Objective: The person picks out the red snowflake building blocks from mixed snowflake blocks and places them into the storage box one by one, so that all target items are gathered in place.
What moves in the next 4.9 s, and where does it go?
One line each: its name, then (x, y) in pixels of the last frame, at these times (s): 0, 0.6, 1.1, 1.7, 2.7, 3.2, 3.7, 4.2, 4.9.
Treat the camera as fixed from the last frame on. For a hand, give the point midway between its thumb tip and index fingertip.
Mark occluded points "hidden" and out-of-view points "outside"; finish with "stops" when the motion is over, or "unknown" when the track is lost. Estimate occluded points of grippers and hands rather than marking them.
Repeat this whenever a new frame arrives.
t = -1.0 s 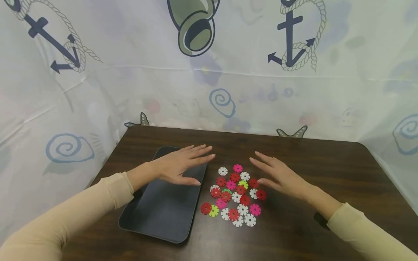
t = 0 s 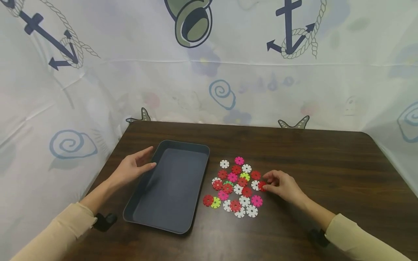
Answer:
red snowflake block: (263, 186) (263, 186) (263, 186) (234, 164) (170, 149) (171, 153) (170, 157) stops
left hand: (149, 155) (146, 161) (145, 163) stops
right hand: (258, 182) (256, 185) (257, 183) (228, 162) (166, 146) (167, 151) (165, 154) (166, 154) (166, 150)

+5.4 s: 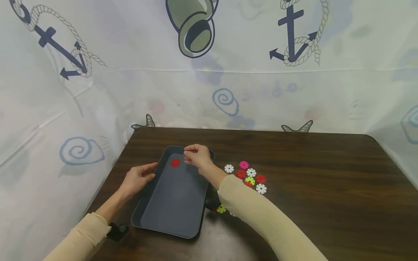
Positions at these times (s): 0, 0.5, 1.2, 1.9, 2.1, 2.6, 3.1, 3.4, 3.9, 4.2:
right hand: (179, 151) (202, 152) (231, 157) (255, 166) (256, 168) (256, 175) stops

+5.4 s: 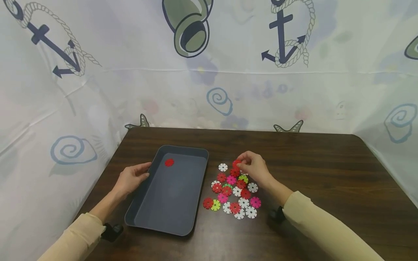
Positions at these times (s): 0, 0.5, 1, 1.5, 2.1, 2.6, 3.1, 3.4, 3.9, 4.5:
red snowflake block: (237, 165) (204, 158) (170, 156) (163, 161) (167, 170) stops
right hand: (232, 163) (199, 156) (166, 154) (157, 159) (162, 168) (162, 169) (161, 168) (160, 162) (177, 158) (211, 158)

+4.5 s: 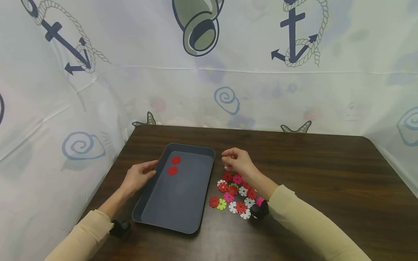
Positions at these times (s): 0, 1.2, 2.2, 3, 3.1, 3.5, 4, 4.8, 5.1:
red snowflake block: (246, 184) (246, 184) (248, 182) (248, 183) (248, 182) (242, 178) (218, 171) (178, 178) (172, 181)
right hand: (217, 157) (244, 176) (243, 181) (244, 181) (244, 180) (238, 174) (214, 170) (173, 176) (167, 178)

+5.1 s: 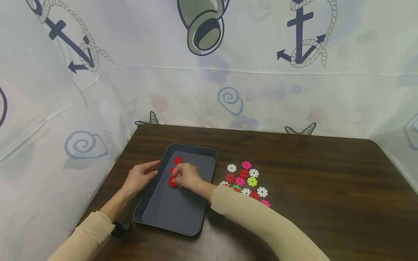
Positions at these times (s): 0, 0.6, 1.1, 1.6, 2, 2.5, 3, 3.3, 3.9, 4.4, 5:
right hand: (168, 179) (164, 179) (164, 179) (167, 177) (176, 174) (199, 170) (224, 171) (237, 175) (248, 187) (248, 192) (248, 195)

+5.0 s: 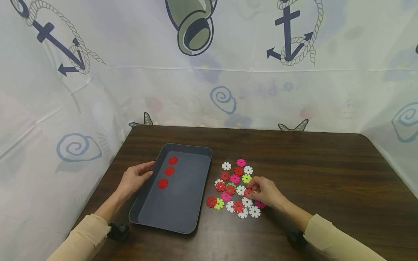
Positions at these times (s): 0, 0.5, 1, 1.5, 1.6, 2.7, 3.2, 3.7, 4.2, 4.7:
red snowflake block: (249, 193) (249, 193) (249, 193) (246, 187) (241, 185) (179, 190) (161, 198) (155, 196) stops
right hand: (242, 192) (243, 192) (242, 192) (240, 185) (236, 183) (174, 188) (155, 194) (150, 194) stops

